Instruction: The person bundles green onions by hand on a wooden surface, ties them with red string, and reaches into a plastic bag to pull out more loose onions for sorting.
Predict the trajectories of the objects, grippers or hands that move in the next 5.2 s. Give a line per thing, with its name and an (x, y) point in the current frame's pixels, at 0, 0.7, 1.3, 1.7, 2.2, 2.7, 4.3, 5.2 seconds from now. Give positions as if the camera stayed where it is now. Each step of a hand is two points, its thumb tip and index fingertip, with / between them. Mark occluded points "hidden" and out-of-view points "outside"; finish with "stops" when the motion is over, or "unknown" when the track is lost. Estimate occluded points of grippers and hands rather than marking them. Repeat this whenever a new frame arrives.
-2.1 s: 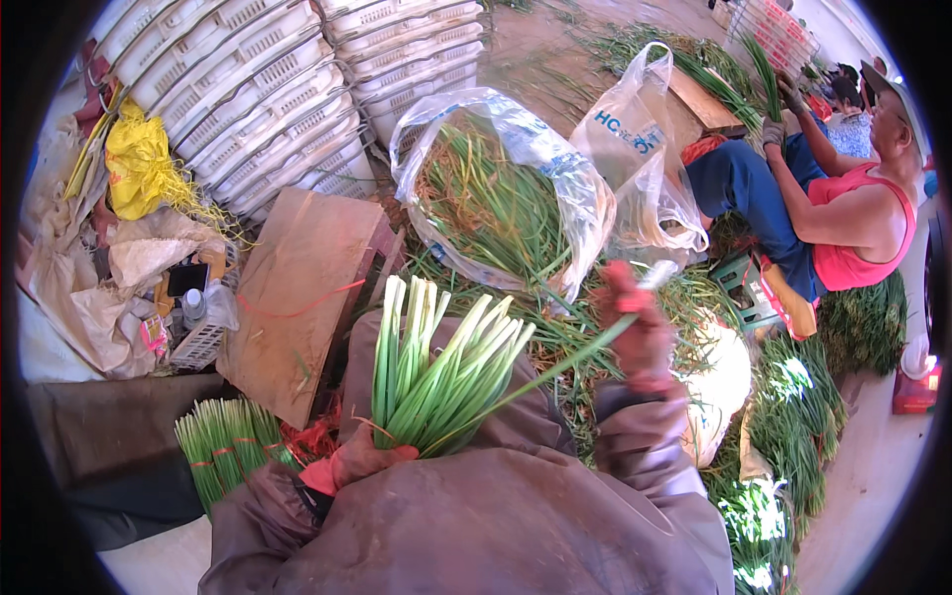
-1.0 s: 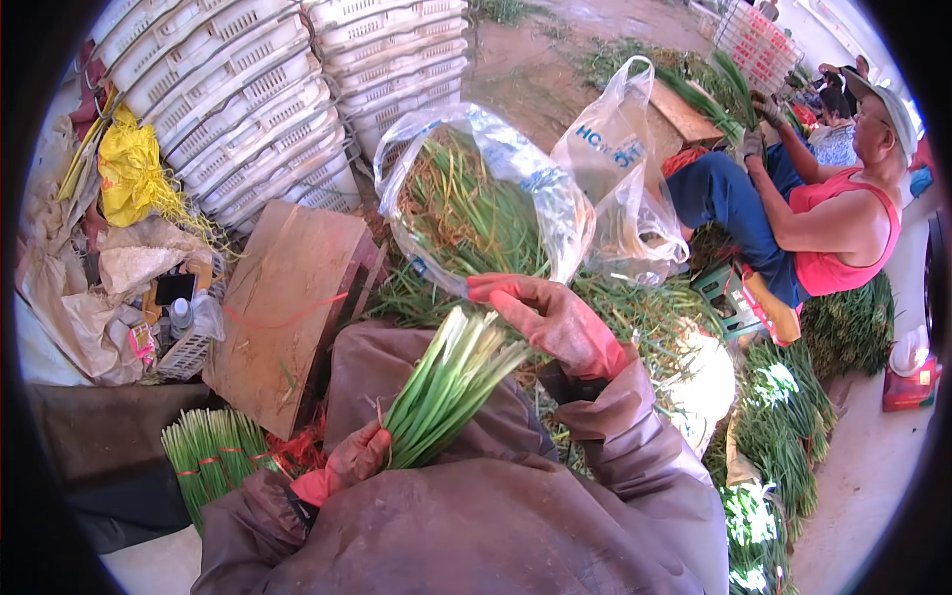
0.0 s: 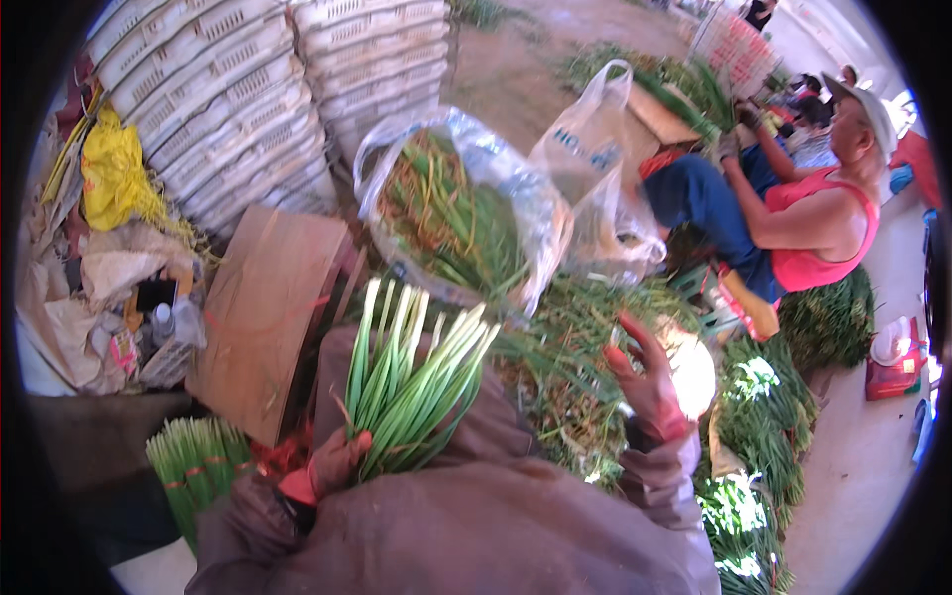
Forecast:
bunch of trimmed green onions: (409, 390) (404, 394) (391, 388) (412, 392) (399, 394) (410, 391) (421, 383) (443, 379)
left hand: (369, 435)/(386, 422) (371, 445)/(388, 427) (365, 436)/(379, 427) (380, 440)/(391, 425) (370, 441)/(380, 431) (379, 441)/(391, 420) (365, 431)/(398, 419) (395, 441)/(417, 415)
right hand: (610, 363)/(630, 329) (437, 362)/(443, 336) (446, 360)/(433, 362) (633, 322)/(634, 314) (450, 361)/(444, 377) (487, 320)/(473, 327) (678, 359)/(702, 346) (525, 306)/(501, 289)

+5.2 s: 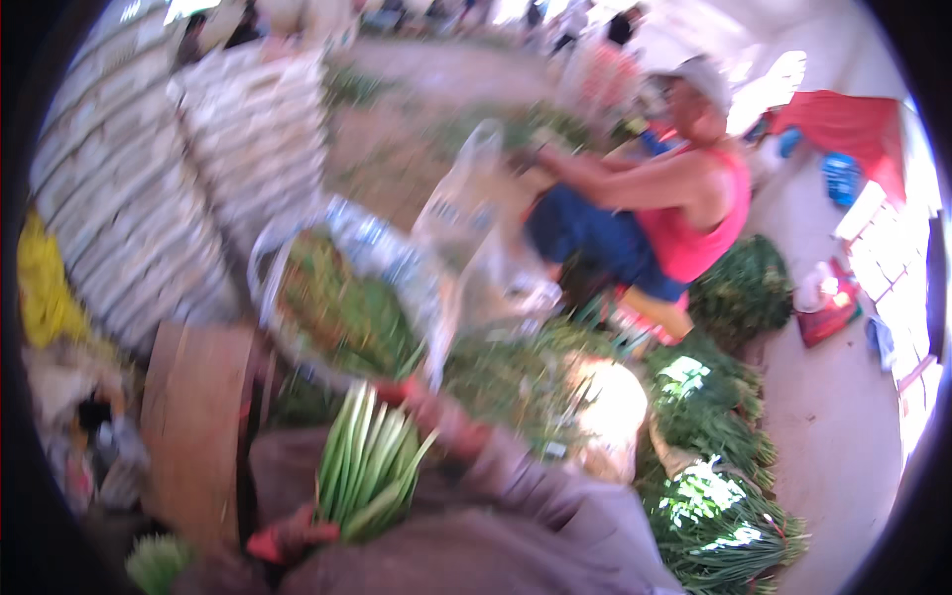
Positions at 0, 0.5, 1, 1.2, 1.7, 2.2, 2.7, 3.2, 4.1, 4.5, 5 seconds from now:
bunch of trimmed green onions: (366, 469) (349, 475) (351, 476) (355, 474) (342, 462) (378, 454) (478, 367) (665, 266) (186, 365) (229, 415) (227, 388)
left hand: (340, 533)/(354, 506) (331, 530)/(350, 499) (324, 546)/(347, 511) (321, 542)/(345, 507) (319, 516)/(344, 487) (368, 477)/(355, 429) (363, 486)/(359, 488) (348, 461)/(350, 432) (246, 447)/(277, 408) (276, 463)/(307, 436) (303, 478)/(313, 455)
right hand: (417, 388)/(393, 377) (392, 495)/(363, 475) (503, 354)/(486, 335) (475, 380)/(438, 362) (476, 387)/(438, 381) (371, 366)/(372, 347) (596, 218)/(583, 215) (759, 153)/(762, 140) (310, 513)/(281, 499) (324, 521)/(295, 511) (342, 537)/(319, 525)

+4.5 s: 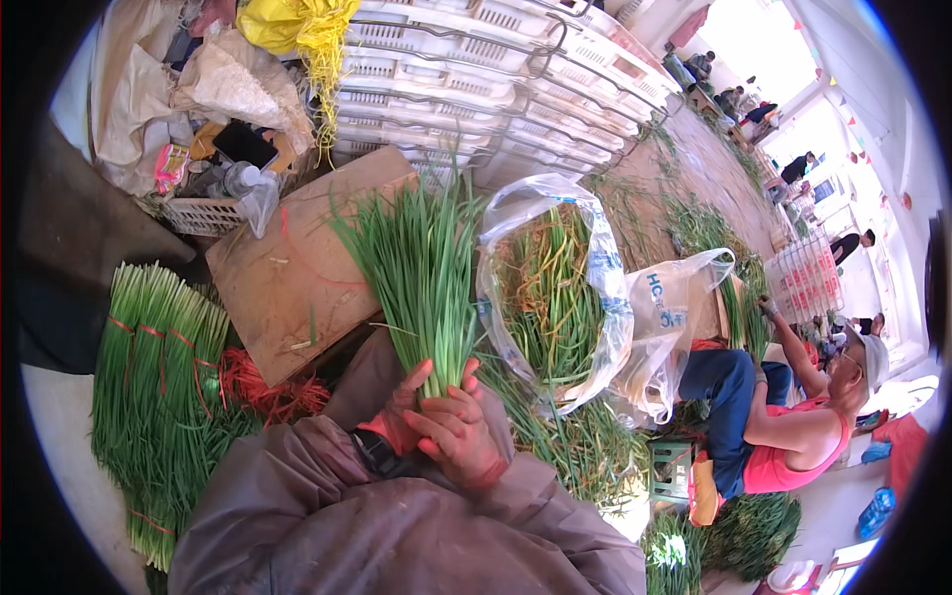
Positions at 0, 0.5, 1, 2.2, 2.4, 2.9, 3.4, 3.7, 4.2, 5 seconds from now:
bunch of trimmed green onions: (427, 290) (457, 274) (538, 328) (549, 337) (541, 329) (519, 300) (555, 390) (563, 379) (540, 321) (497, 392)
left hand: (428, 364)/(471, 367) (453, 402)/(470, 388) (470, 450)/(495, 431) (482, 456)/(493, 443) (484, 443)/(491, 434) (492, 407)/(499, 399) (431, 334)/(466, 297) (458, 271)/(517, 239) (434, 211)/(494, 191) (439, 313)/(476, 272)
right hand: (421, 442)/(410, 417) (433, 471)/(425, 447) (493, 416)/(484, 390) (593, 367)/(579, 369) (611, 388)/(600, 382) (582, 484)/(583, 474) (622, 381)/(596, 338) (673, 417)/(666, 375) (702, 483)/(703, 472) (510, 439)/(481, 407)

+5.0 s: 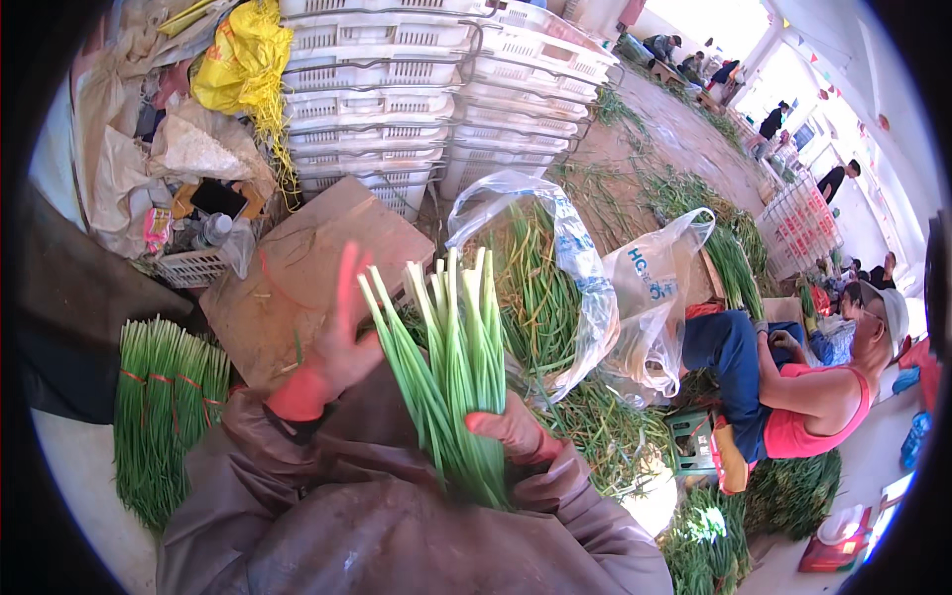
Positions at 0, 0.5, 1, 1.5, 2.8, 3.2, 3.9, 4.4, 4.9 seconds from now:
bunch of trimmed green onions: (454, 379) (419, 379) (428, 383) (430, 395) (415, 387) (419, 370) (454, 377) (454, 371) (474, 377)
left hand: (389, 314)/(411, 270) (377, 341)/(408, 321) (416, 364)/(442, 309) (446, 381)/(468, 327) (422, 389)/(418, 305) (391, 354)/(386, 291) (375, 320)/(386, 328) (373, 305)/(381, 312) (365, 293)/(389, 311)
right hand: (470, 422)/(445, 397) (448, 416)/(428, 387) (467, 405)/(431, 390) (399, 331)/(389, 187) (446, 416)/(436, 345) (428, 426)/(444, 365) (445, 410)/(464, 368) (453, 402)/(467, 356) (461, 417)/(465, 373)

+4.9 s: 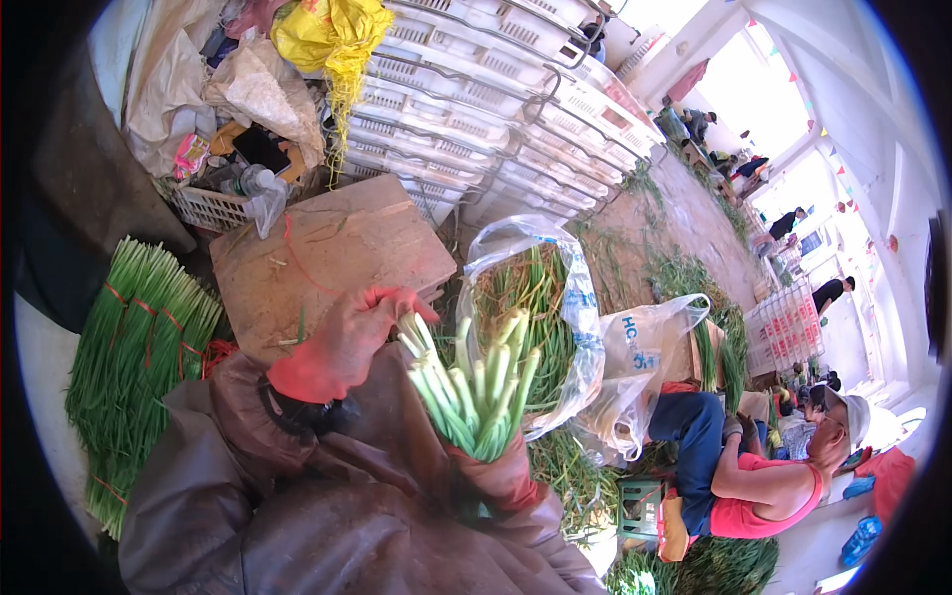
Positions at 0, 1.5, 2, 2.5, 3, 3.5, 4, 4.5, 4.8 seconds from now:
bunch of trimmed green onions: (476, 399) (671, 454) (597, 433) (599, 436) (678, 482) (538, 374) (433, 310) (343, 235) (338, 245)
left hand: (407, 295)/(424, 318) (616, 427)/(611, 456) (640, 396)/(622, 385) (564, 283)/(566, 286) (359, 375)/(375, 370) (572, 405)/(576, 358) (432, 289)/(423, 263) (275, 260)/(282, 237) (268, 282)/(281, 275)
right hand: (454, 433)/(469, 393) (639, 481)/(686, 452) (596, 463)/(628, 429) (594, 471)/(634, 436) (651, 492)/(693, 479) (501, 447)/(535, 395) (419, 383)/(468, 295) (334, 239)/(315, 225) (316, 265)/(302, 246)

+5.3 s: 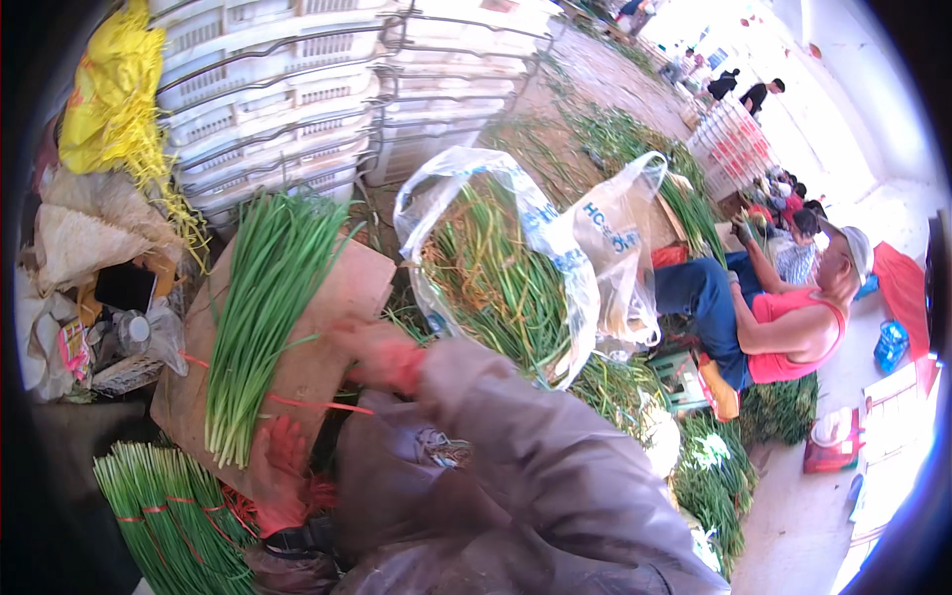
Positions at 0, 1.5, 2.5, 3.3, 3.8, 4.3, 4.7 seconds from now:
bunch of untrimmed green onions: hidden (477, 234) (490, 250) (443, 264) (501, 259) (522, 286) (549, 300)
left hand: (259, 432)/(270, 418) (424, 251)/(390, 231) (460, 278)/(440, 269) (462, 287)/(420, 265) (533, 314)/(507, 271) (495, 272)/(459, 239) (475, 292)/(482, 260)
right hand: (358, 366)/(331, 330) (474, 275)/(509, 221) (498, 300)/(519, 274) (431, 230)/(437, 201) (505, 286)/(517, 228) (517, 296)/(523, 259) (587, 282)/(579, 262)

